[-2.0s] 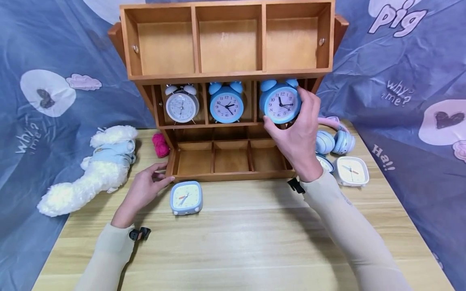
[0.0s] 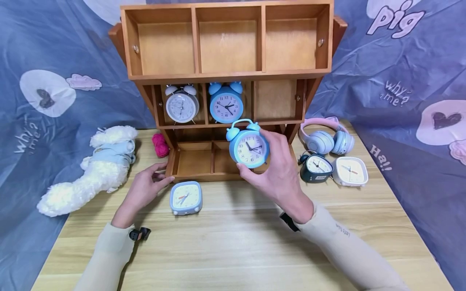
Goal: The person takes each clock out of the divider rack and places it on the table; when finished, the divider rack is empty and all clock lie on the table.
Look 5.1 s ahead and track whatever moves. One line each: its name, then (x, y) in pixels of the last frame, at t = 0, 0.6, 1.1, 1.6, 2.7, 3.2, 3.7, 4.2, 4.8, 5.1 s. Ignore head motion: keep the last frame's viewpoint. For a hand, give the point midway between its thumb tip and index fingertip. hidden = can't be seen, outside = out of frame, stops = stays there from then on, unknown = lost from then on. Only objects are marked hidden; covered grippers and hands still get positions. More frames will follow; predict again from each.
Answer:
blue twin-bell alarm clock: (250, 148) (237, 166) (228, 183) (220, 196) stops
right hand: (254, 148) (241, 167) (231, 185) (223, 197) (224, 199) (223, 199) (223, 196) (223, 186) (231, 139) (235, 116)

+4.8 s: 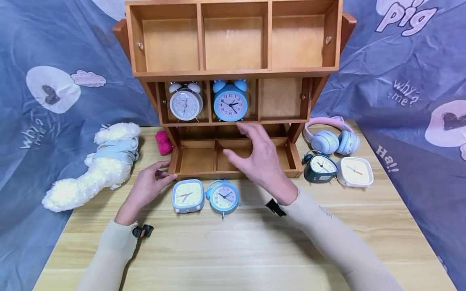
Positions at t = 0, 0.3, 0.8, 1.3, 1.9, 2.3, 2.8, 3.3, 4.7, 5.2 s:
blue twin-bell alarm clock: (230, 103) (230, 103) (230, 103) (230, 103) (230, 103) (230, 103) (231, 103) (230, 103) (235, 111) (239, 124)
right hand: (235, 138) (239, 114) (237, 102) (233, 101) (233, 101) (233, 100) (233, 100) (233, 99) (240, 108) (243, 122)

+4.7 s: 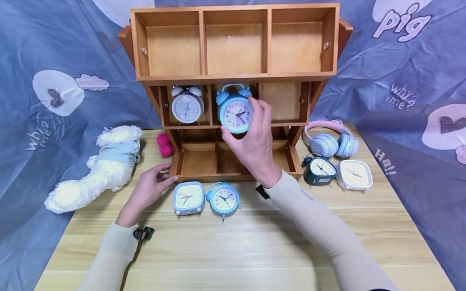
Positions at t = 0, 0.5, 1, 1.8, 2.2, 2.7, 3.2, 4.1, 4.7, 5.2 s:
blue twin-bell alarm clock: (236, 114) (240, 126) (244, 140) (255, 166) (257, 181) (258, 194) (257, 197) (257, 199) stops
right hand: (240, 111) (243, 124) (248, 140) (259, 166) (261, 181) (263, 195) (261, 199) (262, 199) (261, 197) (256, 188)

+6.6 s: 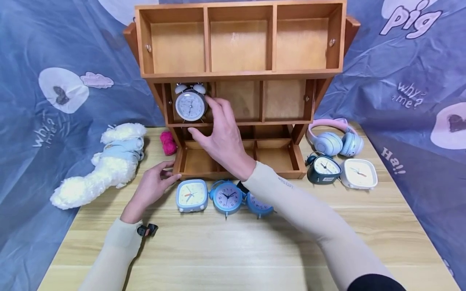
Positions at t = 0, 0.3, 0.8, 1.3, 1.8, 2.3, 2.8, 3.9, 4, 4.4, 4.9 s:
white twin-bell alarm clock: (191, 104) (191, 104) (190, 104) (190, 105) (190, 104) (189, 104) (186, 106) (187, 113) (190, 114) (206, 126) (227, 142)
right hand: (200, 112) (192, 105) (190, 104) (190, 104) (190, 102) (190, 101) (187, 102) (188, 112) (191, 114) (207, 125) (230, 143)

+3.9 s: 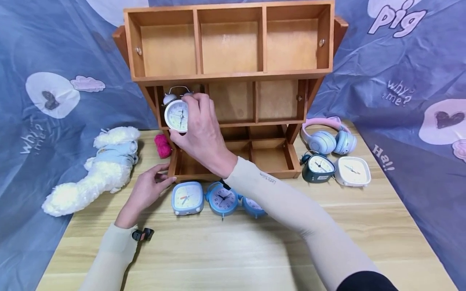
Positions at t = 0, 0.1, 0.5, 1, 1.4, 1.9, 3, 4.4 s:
white twin-bell alarm clock: (180, 115) (183, 116) (200, 127) (221, 143) (239, 155) (257, 169) (290, 193) (289, 195)
right hand: (180, 114) (184, 116) (200, 127) (223, 144) (241, 158) (260, 171) (296, 194) (294, 196)

